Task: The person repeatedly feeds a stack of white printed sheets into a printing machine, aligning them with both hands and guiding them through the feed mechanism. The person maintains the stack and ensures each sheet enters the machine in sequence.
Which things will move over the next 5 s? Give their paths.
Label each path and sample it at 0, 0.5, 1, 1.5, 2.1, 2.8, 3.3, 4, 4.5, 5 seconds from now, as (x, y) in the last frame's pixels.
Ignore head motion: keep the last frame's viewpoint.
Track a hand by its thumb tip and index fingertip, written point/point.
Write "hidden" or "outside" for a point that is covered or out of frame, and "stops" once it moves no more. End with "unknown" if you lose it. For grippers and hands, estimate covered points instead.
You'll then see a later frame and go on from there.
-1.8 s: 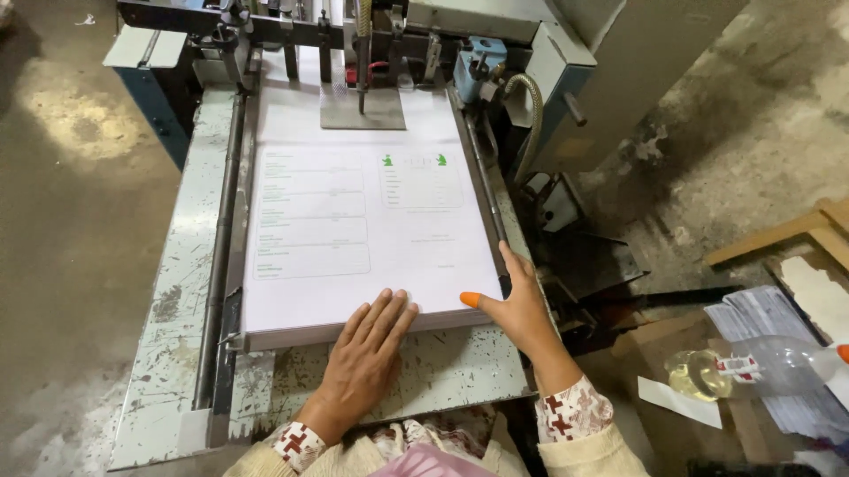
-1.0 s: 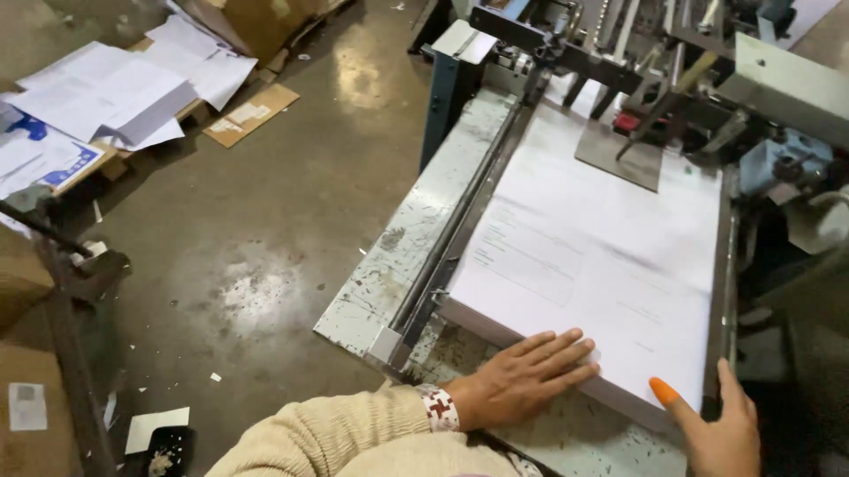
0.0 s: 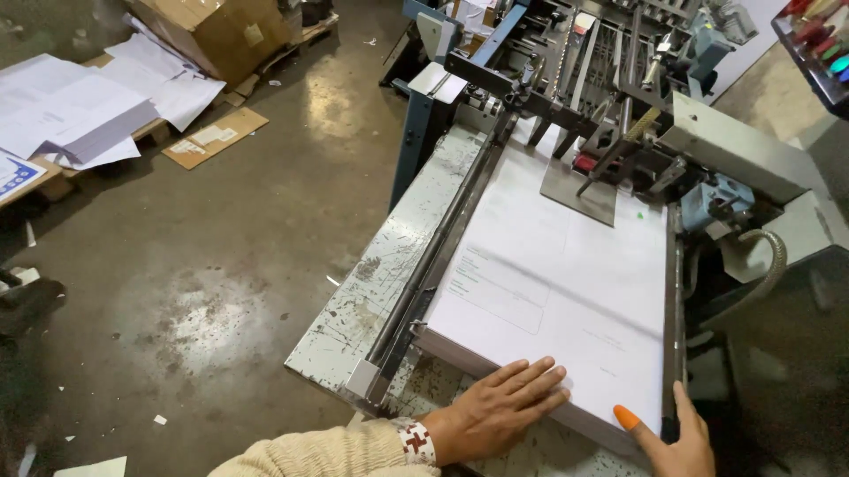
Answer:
left hand: (525, 415)/(566, 391) (531, 423)/(573, 402) (524, 419)/(569, 392) (525, 422)/(571, 393) (525, 421)/(572, 397) (519, 418)/(572, 392) (524, 421)/(573, 399) (523, 421)/(578, 404) (518, 415)/(572, 393) (522, 418)/(569, 396)

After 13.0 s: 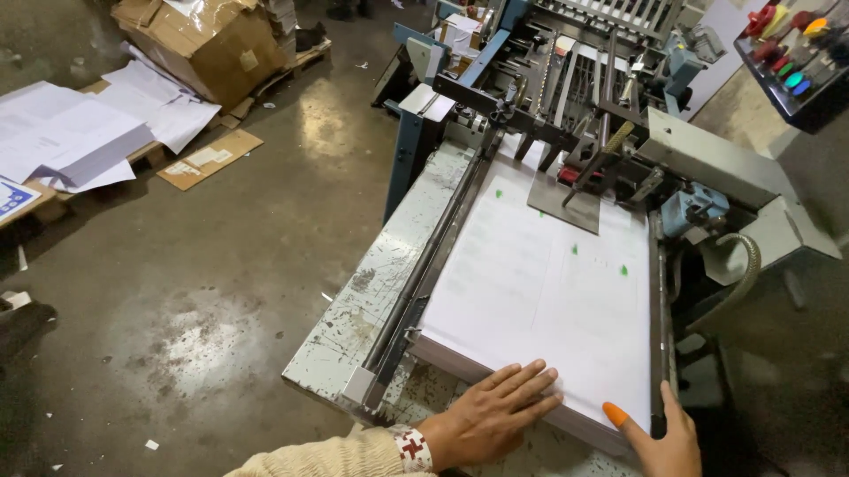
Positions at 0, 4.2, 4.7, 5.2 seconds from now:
left hand: (525, 432)/(561, 395) (517, 428)/(545, 406) (523, 435)/(548, 396) (530, 432)/(548, 396)

